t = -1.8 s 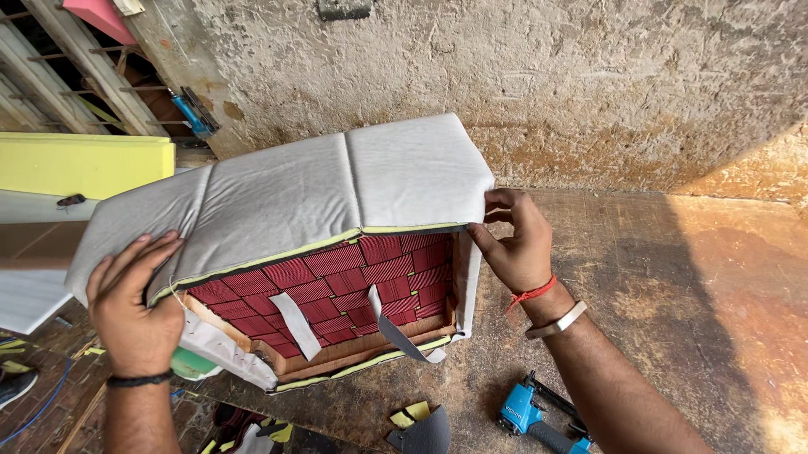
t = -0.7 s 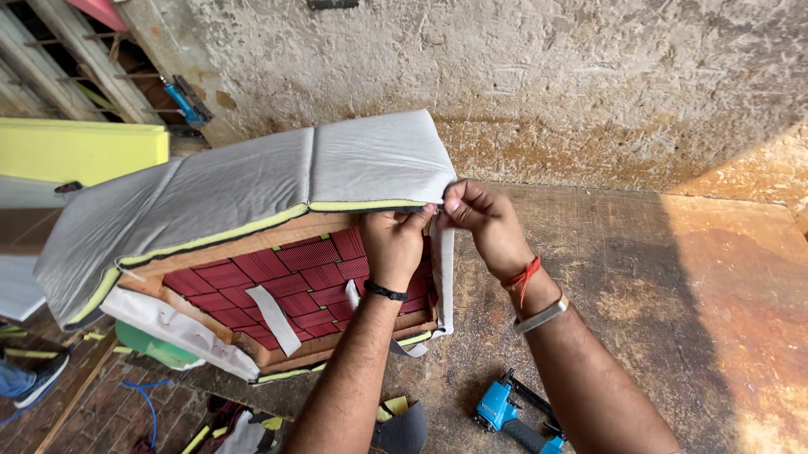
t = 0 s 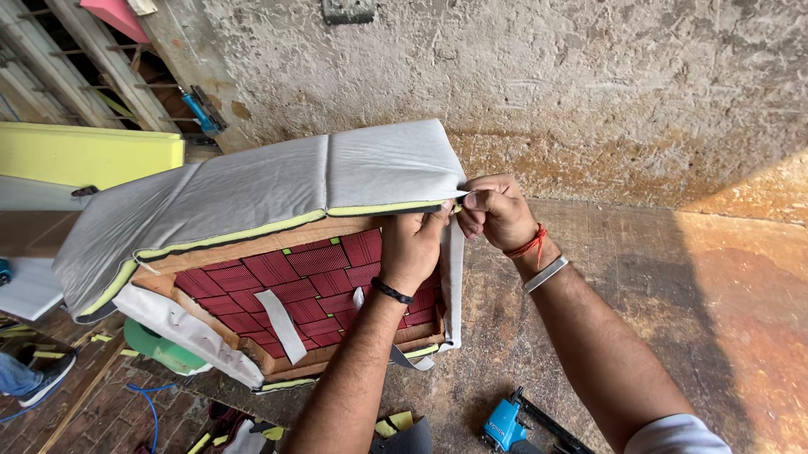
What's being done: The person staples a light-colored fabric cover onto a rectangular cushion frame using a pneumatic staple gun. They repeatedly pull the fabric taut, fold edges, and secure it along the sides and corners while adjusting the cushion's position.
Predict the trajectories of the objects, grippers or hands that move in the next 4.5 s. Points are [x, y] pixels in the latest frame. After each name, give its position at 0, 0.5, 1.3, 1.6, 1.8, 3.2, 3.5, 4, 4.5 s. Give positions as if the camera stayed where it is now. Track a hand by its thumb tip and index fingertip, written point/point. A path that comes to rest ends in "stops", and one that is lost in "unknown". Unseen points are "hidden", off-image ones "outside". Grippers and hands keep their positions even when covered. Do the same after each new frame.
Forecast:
cushion frame with light gray cover and red webbing: [288, 246] [294, 237] [295, 239] [294, 236] [294, 238] [280, 225] [276, 226] [279, 227] [274, 232]
left hand: [452, 201]/[448, 212] [453, 210]/[439, 202] [441, 230]/[436, 230] [443, 226]/[433, 230] [447, 218]/[449, 237] [468, 167]/[459, 163] [477, 163]/[468, 165] [487, 160]/[475, 166] [486, 150]/[474, 153]
right hand: [473, 201]/[482, 218] [447, 237]/[458, 225] [468, 193]/[487, 213] [464, 189]/[482, 213] [462, 200]/[468, 218] [467, 184]/[475, 174] [478, 174]/[477, 179] [470, 178]/[477, 184] [449, 223]/[454, 225]

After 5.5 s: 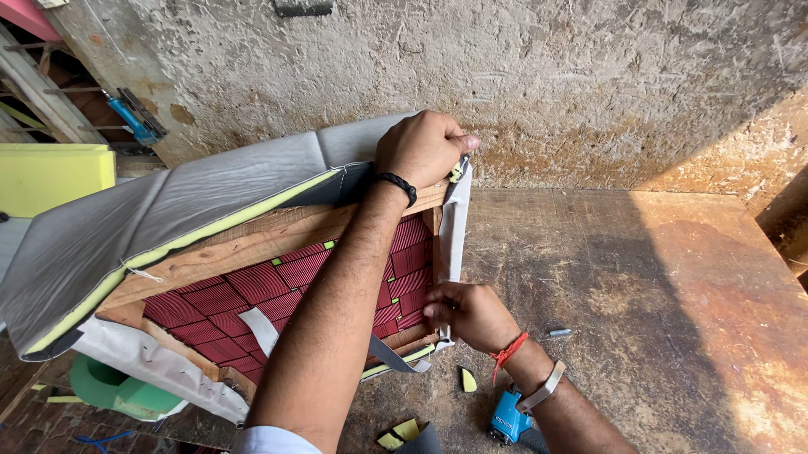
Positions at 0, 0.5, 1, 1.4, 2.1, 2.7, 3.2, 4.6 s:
cushion frame with light gray cover and red webbing: [259, 252] [266, 262] [273, 258] [271, 263] [218, 293] [251, 255] [243, 248] [199, 299]
left hand: [479, 142]/[463, 150] [484, 143]/[470, 153] [449, 219]/[444, 200] [103, 335]/[3, 358] [76, 323]/[75, 317] [79, 235]/[78, 230] [101, 219]/[112, 221] [76, 266]/[80, 266]
right hand: [430, 310]/[429, 306] [442, 309]/[441, 303] [413, 326]/[406, 323] [279, 376]/[271, 367] [79, 358]/[112, 333] [79, 270]/[110, 274] [106, 263]/[114, 266] [326, 361]/[322, 391]

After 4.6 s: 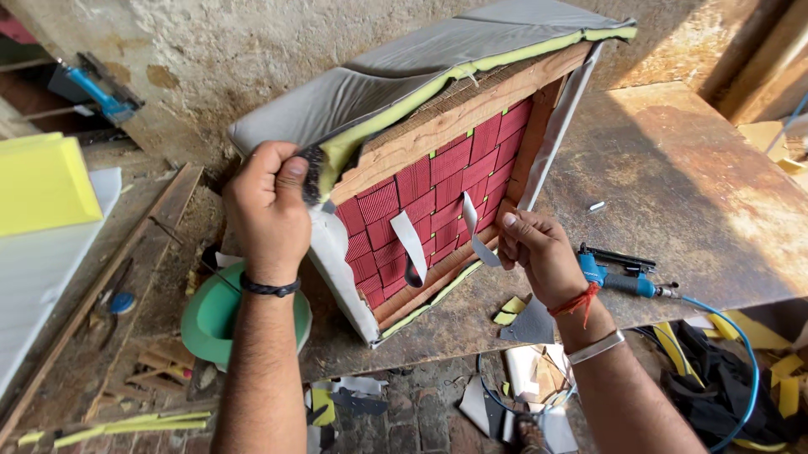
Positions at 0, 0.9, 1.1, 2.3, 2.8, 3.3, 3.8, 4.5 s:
cushion frame with light gray cover and red webbing: [429, 164] [453, 139] [446, 138] [432, 134] [423, 150] [409, 136] [405, 139] [413, 142]
blue pneumatic staple gun: [615, 274] [615, 274] [615, 274] [615, 274] [615, 274] [615, 274] [594, 265] [561, 108]
left hand: [298, 158]/[296, 160] [473, 129]/[474, 102] [479, 138]/[476, 102] [520, 94]/[532, 52] [491, 138]/[491, 43] [439, 108]/[430, 40] [439, 105]/[428, 38] [455, 91]/[452, 45]
right hand: [512, 216]/[515, 241] [523, 69]/[496, 104] [506, 75]/[491, 86] [517, 129]/[499, 107] [496, 136]/[472, 126] [458, 165]/[449, 167] [574, 295]/[571, 256] [511, 157]/[516, 156]

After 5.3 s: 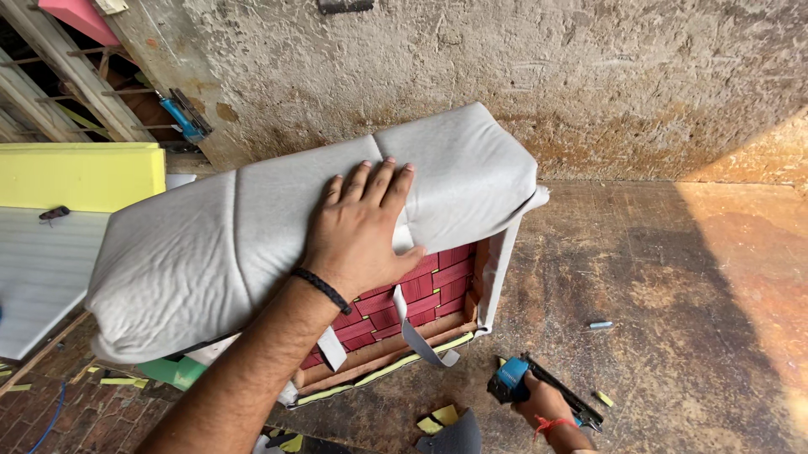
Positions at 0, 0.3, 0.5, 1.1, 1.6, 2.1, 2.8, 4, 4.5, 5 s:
blue pneumatic staple gun: [537, 388] [540, 393] [539, 373] [539, 373] [539, 373] [539, 373] [539, 373] [548, 300] [562, 233] [544, 231]
left hand: [418, 247]/[406, 164] [472, 208]/[474, 151] [509, 189]/[515, 147] [484, 163]/[475, 131] [430, 117]/[415, 116] [564, 183]/[548, 185] [510, 217]/[500, 152] [508, 211]/[506, 147] [493, 207]/[502, 145] [453, 175]/[461, 137]
right hand: [510, 406]/[522, 378] [512, 406]/[521, 375] [519, 301]/[521, 279] [519, 214]/[505, 233] [501, 211]/[491, 241] [511, 225]/[491, 246] [501, 222]/[486, 236] [524, 334]/[527, 330] [527, 266]/[528, 250] [514, 265]/[513, 253]

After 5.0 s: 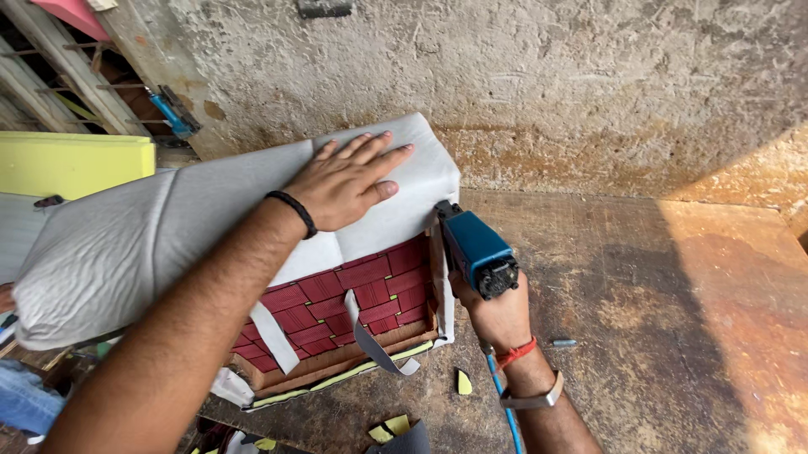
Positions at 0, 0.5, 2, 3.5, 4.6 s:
cushion frame with light gray cover and red webbing: [259, 259] [265, 253] [281, 248] [315, 248] [285, 220]
blue pneumatic staple gun: [477, 250] [424, 270] [419, 384] stops
left hand: [398, 189]/[411, 150] [401, 181]/[416, 151] [81, 316]/[111, 266] [233, 158]/[249, 166] [223, 224]/[231, 162]
right hand: [457, 281]/[459, 269] [416, 297]/[425, 297] [187, 317]/[189, 324] [237, 294]/[244, 251] [238, 233]/[244, 230]

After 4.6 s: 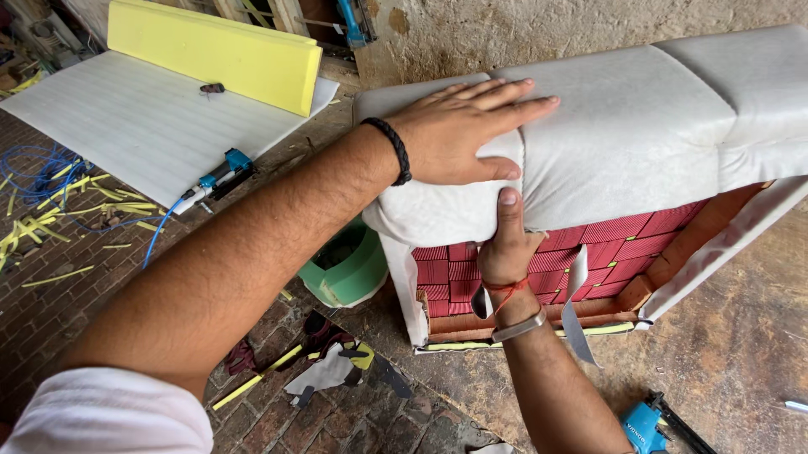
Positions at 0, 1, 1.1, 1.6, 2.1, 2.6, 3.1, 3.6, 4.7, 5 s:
cushion frame with light gray cover and red webbing: [593, 195] [567, 196] [567, 195] [571, 202] [597, 214] [615, 211] [631, 215] [639, 224] [629, 246] [631, 233]
blue pneumatic staple gun: [659, 426] [653, 426] [649, 427] [603, 352] [630, 319] [683, 330] [605, 356] outside stops
left hand: [517, 181]/[556, 103] [471, 174]/[507, 80] [468, 173]/[505, 78] [456, 182]/[508, 84] [459, 191]/[516, 113] [452, 232]/[483, 155] [440, 256]/[507, 190] [417, 247]/[487, 189] [442, 234]/[469, 242] [439, 230]/[450, 224]
right hand: [514, 194]/[497, 186] [616, 417]/[630, 422] [617, 415]/[631, 419] [578, 370]/[592, 365] [538, 289]/[545, 250] [538, 290]/[543, 267] [561, 357]/[571, 337] [586, 346]/[604, 307] [592, 354]/[541, 325] [540, 219]/[529, 208]

